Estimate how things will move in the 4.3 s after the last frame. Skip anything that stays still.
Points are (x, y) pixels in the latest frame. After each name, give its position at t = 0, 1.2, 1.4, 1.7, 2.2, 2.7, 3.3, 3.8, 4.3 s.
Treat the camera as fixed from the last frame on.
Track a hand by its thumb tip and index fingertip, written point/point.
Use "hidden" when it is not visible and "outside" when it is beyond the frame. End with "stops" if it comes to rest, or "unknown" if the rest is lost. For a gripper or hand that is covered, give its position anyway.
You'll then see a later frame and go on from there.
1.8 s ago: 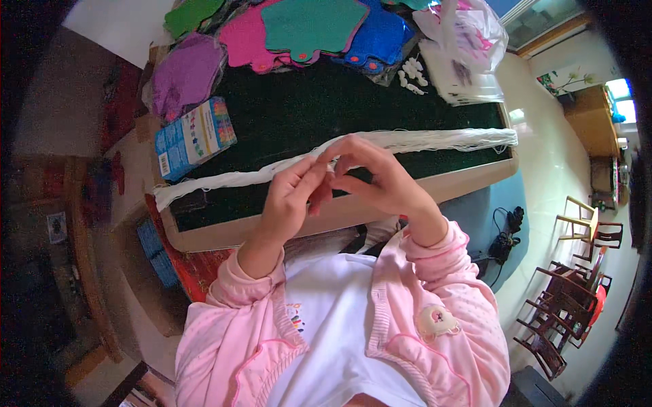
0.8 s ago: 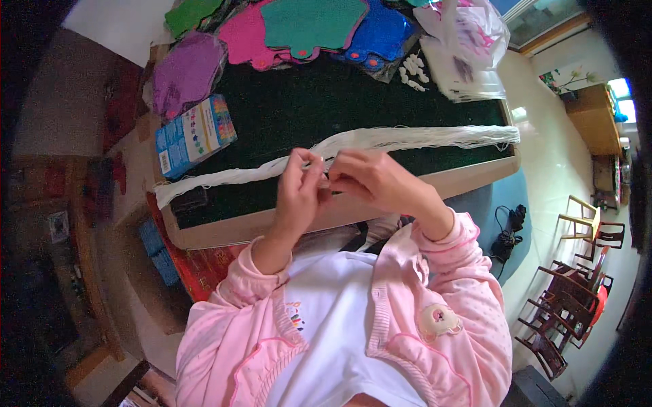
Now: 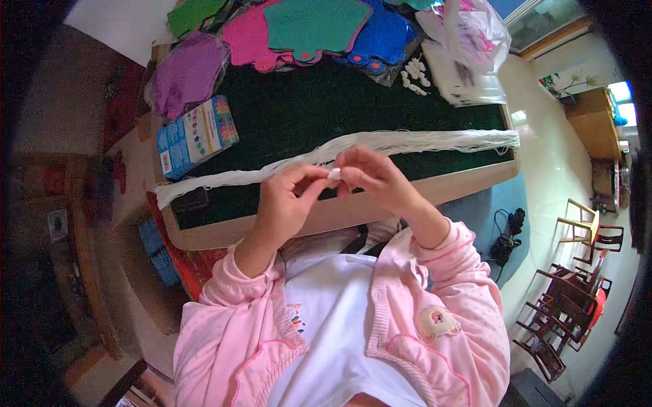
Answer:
white string: (334, 174) (554, 184) (560, 187) (516, 159) (493, 86) (448, 88) hidden hidden hidden
white string: hidden hidden hidden hidden hidden hidden (370, 162) (366, 164) (183, 178)
left hand: (325, 179)/(327, 177) (547, 193)/(545, 192) (557, 191)/(554, 190) (508, 163)/(509, 163) (440, 162)/(447, 153) (350, 170)/(357, 157) (362, 167)/(365, 159) (374, 152)/(378, 148) (31, 149)/(43, 135)
right hand: (342, 176)/(339, 170) (560, 194)/(561, 189) (565, 193)/(564, 188) (523, 169)/(524, 163) (493, 91)/(492, 89) (453, 94)/(452, 87) (379, 163)/(379, 159) (371, 172)/(368, 125) (305, 163)/(305, 155)

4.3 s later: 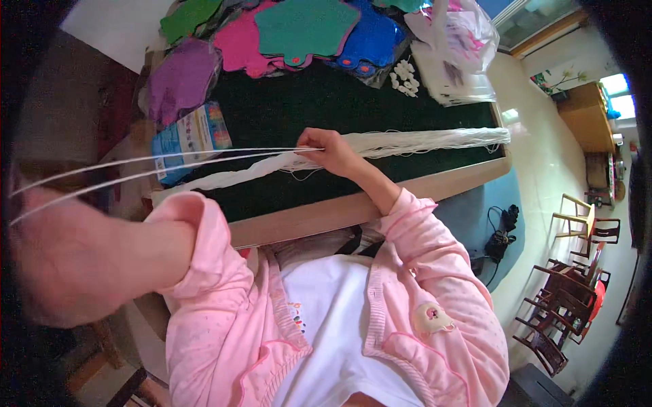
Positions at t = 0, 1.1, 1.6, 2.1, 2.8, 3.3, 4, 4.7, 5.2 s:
white string: (194, 158) (296, 162) (316, 149) (307, 147) (327, 152) (311, 146) (313, 163) (290, 162) (299, 125)
left hand: (96, 105)/(101, 101) (293, 149)/(304, 149) (305, 149)/(312, 160) (283, 136)/(298, 157) (318, 158)/(330, 159) (313, 154)/(328, 161) (290, 169)/(319, 189) (287, 146)/(300, 152) (294, 131)/(311, 137)
right hand: (297, 156)/(297, 148) (314, 174)/(304, 170) (319, 140)/(315, 136) (328, 129)/(316, 124) (335, 162)/(328, 156) (330, 158)/(327, 153) (338, 140)/(332, 137) (307, 165)/(301, 157) (318, 147)/(315, 140)

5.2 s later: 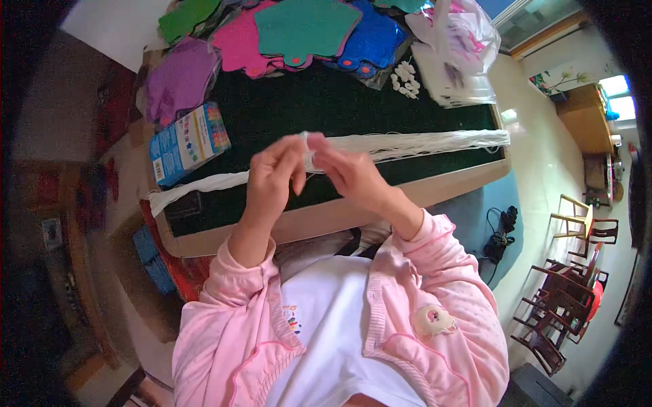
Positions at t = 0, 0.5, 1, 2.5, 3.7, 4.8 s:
white string: (307, 140) (288, 200) (342, 174) (330, 169) (322, 161) (325, 182)
left hand: (303, 149)/(320, 154) (265, 192)/(293, 207) (328, 173)/(342, 177) (323, 178)/(329, 171) (330, 194)/(338, 175) (321, 190)/(322, 192)
right hand: (326, 162)/(323, 156) (325, 149)/(320, 145) (341, 164)/(336, 161) (338, 162)/(332, 155) (352, 182)/(346, 178) (332, 191)/(330, 178)

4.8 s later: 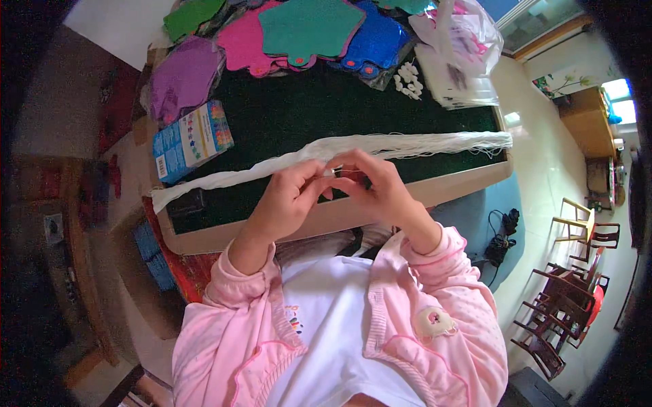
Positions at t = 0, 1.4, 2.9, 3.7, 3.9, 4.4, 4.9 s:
white string: (330, 172) (319, 167) (312, 186) (350, 116) (359, 6) (380, 58) (401, 42)
left hand: (325, 180)/(327, 182) (311, 151)/(310, 172) (294, 146)/(313, 164) (301, 118)/(308, 115) (339, 13)/(347, 26) (369, 71)/(370, 75) (380, 55)/(385, 43)
right hand: (337, 180)/(334, 167) (322, 181)/(324, 158) (330, 202)/(331, 191) (381, 62)/(384, 31) (376, 40)/(386, 13) (378, 56)/(371, 57) (401, 43)/(397, 42)

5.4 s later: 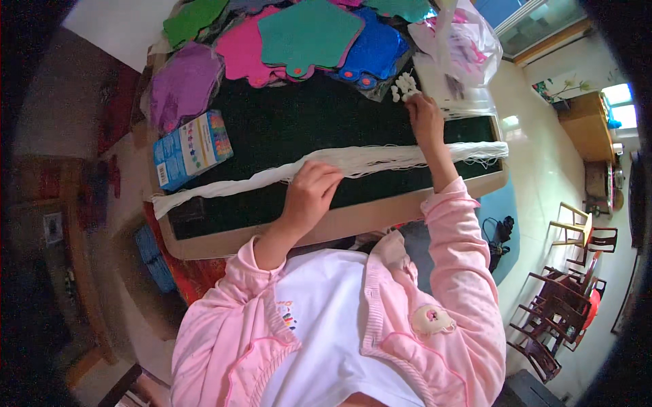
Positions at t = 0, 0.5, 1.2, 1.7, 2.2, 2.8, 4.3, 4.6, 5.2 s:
white string: hidden (400, 154) (395, 120) (316, 155) (367, 232) (452, 143) (289, 181) (272, 151) (324, 159)
left hand: (334, 180)/(339, 172) (367, 194)/(376, 181) (351, 109)/(353, 107) (180, 126)/(191, 116) (280, 227)/(272, 193) (234, 187)/(228, 191) (288, 189)/(292, 184) (227, 163)/(249, 165) (316, 149)/(321, 157)
right hand: (412, 102)/(413, 100) (410, 153)/(412, 149) (427, 150)/(431, 144) (410, 174)/(414, 157) (388, 189)/(379, 218) (547, 143)/(539, 150) (299, 190)/(286, 168) (317, 179)/(308, 172) (332, 168)/(334, 167)

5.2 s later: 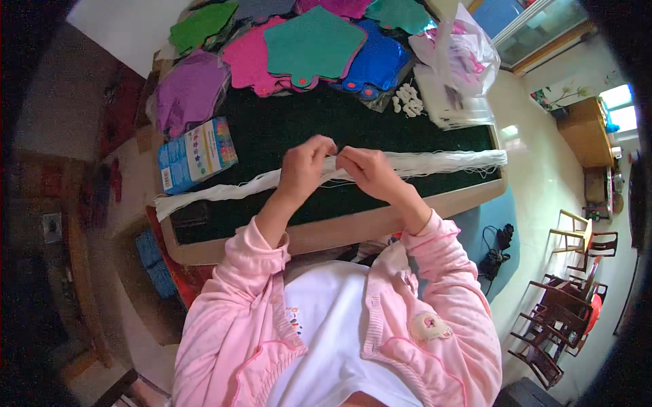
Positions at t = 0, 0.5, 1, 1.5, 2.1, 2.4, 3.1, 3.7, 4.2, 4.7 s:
white string: (335, 155) (264, 169) (326, 173) (322, 185) (332, 167) (230, 276) (346, 190) (350, 176) (355, 169) (314, 141)
left hand: (329, 146)/(333, 154) (127, 214)/(133, 222) (314, 155)/(325, 164) (312, 180)/(326, 196) (329, 163)/(334, 174) (217, 258)/(229, 266) (337, 187)/(350, 200) (339, 170)/(345, 182) (347, 155)/(350, 182) (236, 115)/(243, 113)
right hand: (342, 163)/(344, 162) (376, 121)/(374, 138) (338, 189)/(334, 186) (331, 176)/(329, 170) (336, 158)/(336, 162) (355, 135)/(355, 151) (345, 184)/(344, 180) (353, 168)/(353, 165) (360, 144)/(360, 149) (377, 164)/(373, 164)

